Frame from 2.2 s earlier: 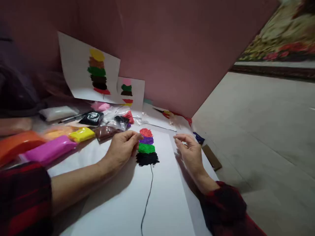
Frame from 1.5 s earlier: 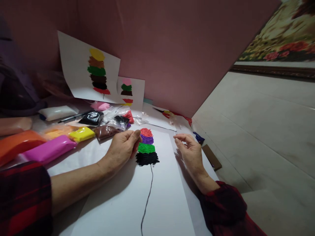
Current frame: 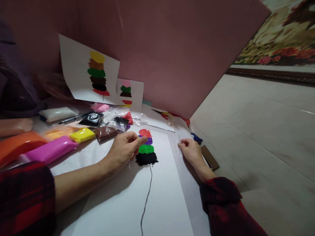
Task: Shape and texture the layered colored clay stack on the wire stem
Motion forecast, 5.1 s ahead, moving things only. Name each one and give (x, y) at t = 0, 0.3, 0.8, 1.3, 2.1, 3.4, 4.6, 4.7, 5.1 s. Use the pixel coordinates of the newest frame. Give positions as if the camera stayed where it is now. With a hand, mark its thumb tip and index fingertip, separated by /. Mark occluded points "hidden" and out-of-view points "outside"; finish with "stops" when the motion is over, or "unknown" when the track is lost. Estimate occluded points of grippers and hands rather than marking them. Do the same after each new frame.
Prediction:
thin sculpting pick: hidden (179, 140) (178, 140) (177, 141) (172, 141) (159, 158) stops
right hand: (180, 144)/(179, 143) (181, 142)/(180, 144) (183, 137)/(182, 140) (179, 140)/(178, 140) (177, 143)/(175, 145) (162, 148)/(163, 151) (159, 150)/(160, 154) stops

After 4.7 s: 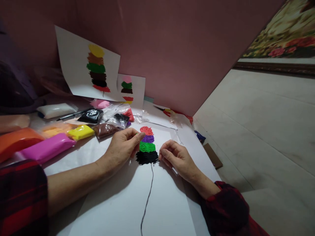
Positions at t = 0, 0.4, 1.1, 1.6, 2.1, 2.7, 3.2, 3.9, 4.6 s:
right hand: (161, 148)/(162, 152) (161, 147)/(164, 152) (164, 145)/(166, 150) (162, 146)/(164, 150) (162, 146)/(164, 151) (164, 144)/(167, 149) (162, 146)/(164, 151) (165, 144)/(169, 149) (163, 146)/(166, 151)

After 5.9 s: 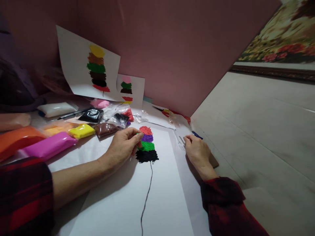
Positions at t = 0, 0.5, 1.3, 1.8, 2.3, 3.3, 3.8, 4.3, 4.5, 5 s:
thin sculpting pick: (182, 140) hidden hidden (178, 136) (158, 155) (157, 158) (157, 158) (158, 158) stops
right hand: (186, 138)/(184, 139) (177, 145)/(174, 144) (183, 150)/(176, 147) (181, 144)/(177, 143) (160, 154)/(162, 153) (161, 157)/(160, 155) (162, 158)/(160, 157) (162, 158)/(160, 156) (164, 158)/(161, 156) (163, 157)/(162, 154)

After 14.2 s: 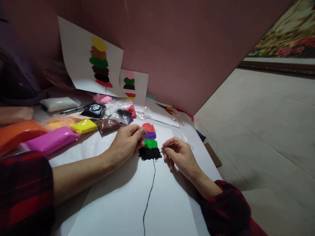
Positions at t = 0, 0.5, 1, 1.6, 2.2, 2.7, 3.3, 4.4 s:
thin sculpting pick: (161, 149) (162, 148) (162, 148) (159, 148) (159, 148) (161, 146) (188, 131) hidden
small piece of green clay: hidden (142, 140) hidden hidden (155, 149) hidden hidden hidden
left hand: (147, 129)/(147, 136) (144, 132)/(146, 131) (149, 131)/(148, 140) (155, 141)/(157, 145) (158, 151)/(162, 148) (158, 147)/(159, 153) (156, 137)/(150, 148) (151, 126)/(144, 141)
right hand: (164, 147)/(165, 147) (164, 147)/(165, 147) (164, 147)/(165, 147) (167, 148)/(165, 149) (165, 150)/(161, 149) (169, 147)/(165, 145) (191, 130)/(189, 130) (171, 141)/(168, 146)

